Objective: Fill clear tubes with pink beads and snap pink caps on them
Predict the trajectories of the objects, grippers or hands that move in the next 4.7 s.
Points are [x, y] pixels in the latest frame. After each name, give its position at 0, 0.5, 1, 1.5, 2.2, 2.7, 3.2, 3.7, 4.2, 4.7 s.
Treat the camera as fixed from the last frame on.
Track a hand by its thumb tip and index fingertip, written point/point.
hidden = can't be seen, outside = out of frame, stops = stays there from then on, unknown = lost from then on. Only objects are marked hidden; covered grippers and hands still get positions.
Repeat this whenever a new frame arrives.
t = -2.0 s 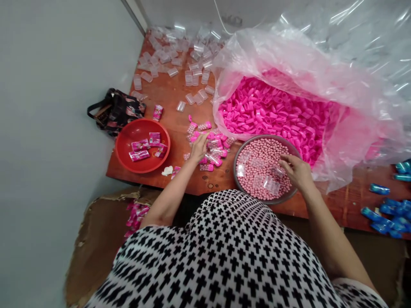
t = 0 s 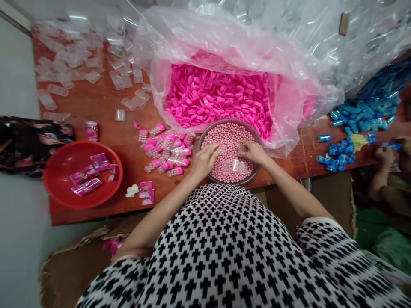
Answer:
clear plastic tube: [241, 149] [240, 150] [238, 142] [220, 150] [232, 145] [223, 145] [217, 143] [210, 136] [205, 133] [217, 143]
pink plastic cap: hidden hidden hidden hidden hidden hidden hidden hidden [226, 97] [222, 139]
left hand: [220, 153]/[221, 145] [238, 153]/[241, 147] [241, 146]/[235, 144] [218, 147]/[218, 147] [230, 145]/[232, 140] [225, 145]/[225, 140] [218, 140]/[219, 135] [213, 134]/[213, 130] [208, 130]/[209, 126] [219, 142]/[220, 138]
right hand: [238, 153]/[239, 144] [240, 150]/[242, 148] [241, 142]/[240, 139] [234, 145]/[231, 148] [236, 148]/[233, 141] [235, 147]/[235, 144] [234, 95]/[230, 94] [224, 79]/[228, 77] [221, 99]/[220, 95] [227, 143]/[218, 134]

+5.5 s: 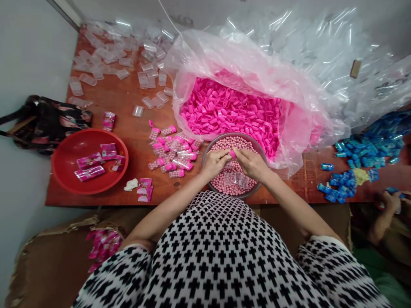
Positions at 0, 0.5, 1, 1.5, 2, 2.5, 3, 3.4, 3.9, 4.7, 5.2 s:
clear plastic tube: [228, 157] [228, 159] [227, 165] [176, 149] hidden hidden hidden hidden hidden hidden hidden
pink plastic cap: [232, 154] [236, 158] [231, 164] hidden hidden hidden hidden hidden hidden hidden hidden
clear plastic tube: hidden hidden hidden [245, 163] [228, 163] [222, 158] [231, 157] [236, 159] [231, 159] [219, 149] [209, 141]
left hand: [231, 156]/[234, 154] [230, 160]/[232, 156] [229, 165]/[233, 162] [187, 147]/[185, 140] [226, 165]/[228, 159] [226, 158]/[227, 154] [229, 161]/[230, 153] [236, 162]/[238, 155] [230, 160]/[232, 153] [220, 151]/[222, 146] [212, 142]/[213, 137]
right hand: [236, 159]/[228, 148] [244, 157]/[238, 155] [232, 161]/[227, 162] [241, 163]/[240, 160] [229, 168]/[227, 161] [243, 156]/[241, 156] [234, 160]/[233, 155] [239, 164]/[236, 156] [237, 163]/[235, 152] [233, 97]/[230, 96] [228, 98]/[230, 97]

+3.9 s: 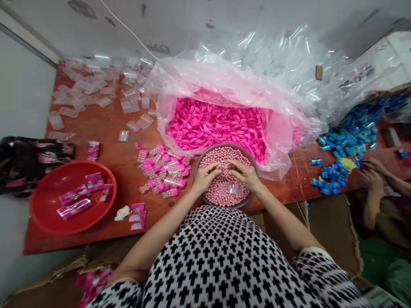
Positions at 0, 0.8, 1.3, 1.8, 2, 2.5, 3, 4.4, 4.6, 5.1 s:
clear plastic tube: [222, 169] [209, 162] [198, 155] [201, 155] [204, 160] [204, 161] [210, 170] hidden hidden hidden
pink plastic cap: hidden hidden [213, 110] [204, 151] [208, 158] [209, 157] [215, 168] hidden hidden hidden
clear plastic tube: hidden hidden hidden hidden hidden hidden hidden [205, 169] [204, 170] [222, 172]
left hand: [221, 171]/[222, 164] [210, 163]/[212, 158] [200, 156]/[201, 151] [203, 157]/[204, 152] [206, 161]/[209, 156] [206, 163]/[208, 155] [212, 172]/[216, 167] [207, 173]/[210, 167] [205, 174]/[208, 167] [220, 175]/[221, 169]
right hand: [229, 173]/[225, 162] [215, 110]/[213, 110] [211, 111]/[213, 110] [206, 154]/[201, 149] [211, 161]/[206, 157] [218, 167]/[213, 156] [215, 169]/[211, 169] [229, 170]/[228, 174] [219, 174]/[217, 174] [225, 178]/[223, 166]

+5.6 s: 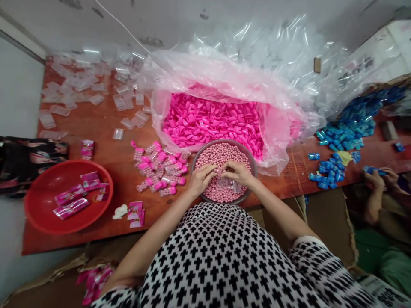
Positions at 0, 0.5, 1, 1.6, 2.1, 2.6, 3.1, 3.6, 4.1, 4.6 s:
clear plastic tube: [218, 170] [213, 168] [203, 164] [203, 159] [211, 166] [215, 168] [214, 167] [209, 166] [210, 164] [159, 167]
pink plastic cap: hidden hidden [203, 129] [204, 155] [214, 161] [218, 163] [215, 162] [213, 162] [213, 159] [164, 161]
left hand: [215, 172]/[218, 167] [214, 170]/[216, 165] [205, 166]/[207, 160] [209, 161]/[210, 160] [214, 169]/[216, 170] [219, 170]/[220, 170] [217, 167]/[217, 172] [213, 168]/[214, 165] [215, 164]/[214, 163] [171, 164]/[169, 158]
right hand: [220, 175]/[222, 174] [224, 138]/[221, 137] [205, 137]/[205, 139] [211, 157]/[208, 153] [218, 168]/[217, 165] [222, 173]/[218, 162] [221, 171]/[214, 161] [213, 175]/[209, 158] [210, 173]/[212, 153] [203, 183]/[204, 173]

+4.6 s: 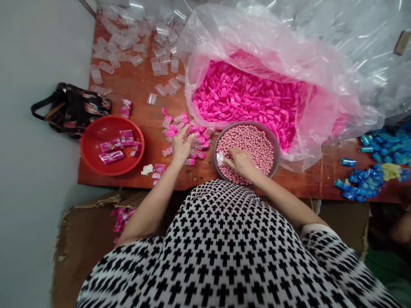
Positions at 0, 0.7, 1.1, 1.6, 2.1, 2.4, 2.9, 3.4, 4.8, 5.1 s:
clear plastic tube: [222, 158] [239, 147] [233, 142] [242, 144] [243, 145] [240, 144] [227, 141] [226, 137] [235, 146] [237, 144]
pink plastic cap: hidden hidden hidden hidden hidden hidden hidden [252, 109] [240, 142] [241, 141]
left hand: [198, 134]/[196, 127] [238, 148]/[238, 146] [237, 145]/[237, 140] [240, 147]/[240, 140] [241, 148]/[244, 142] [236, 145]/[238, 141] [231, 142]/[233, 139] [230, 138]/[230, 135] [239, 147]/[239, 145] [241, 147]/[241, 145]
right hand: [224, 159]/[226, 151] [242, 148]/[239, 143] [253, 141]/[251, 143] [242, 149]/[243, 143] [247, 149]/[241, 143] [247, 146]/[246, 145] [244, 118]/[240, 120] [248, 113]/[247, 110] [235, 155]/[239, 133] [237, 152]/[241, 132]

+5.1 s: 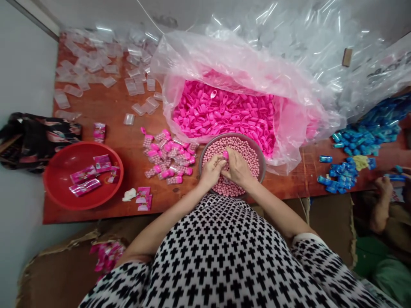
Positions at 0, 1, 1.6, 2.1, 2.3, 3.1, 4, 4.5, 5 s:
clear plastic tube: hidden [228, 176] [213, 160] [231, 161] [231, 162] [219, 157] [222, 156] [226, 163] [224, 165]
pink plastic cap: hidden hidden hidden hidden hidden [239, 122] [226, 152] [229, 160] [226, 161]
left hand: [226, 161]/[226, 159] [221, 174]/[223, 169] [217, 163]/[218, 158] [228, 163]/[230, 159] [229, 165]/[232, 160] [222, 159]/[223, 154] [225, 158]/[228, 156] [229, 168]/[229, 169] [227, 166]/[224, 173]
right hand: [223, 166]/[224, 146] [225, 180]/[230, 174] [232, 160]/[229, 160] [232, 166]/[233, 158] [235, 167]/[231, 160] [239, 127]/[237, 125] [231, 158]/[227, 153] [232, 168]/[228, 165] [230, 166]/[223, 154]

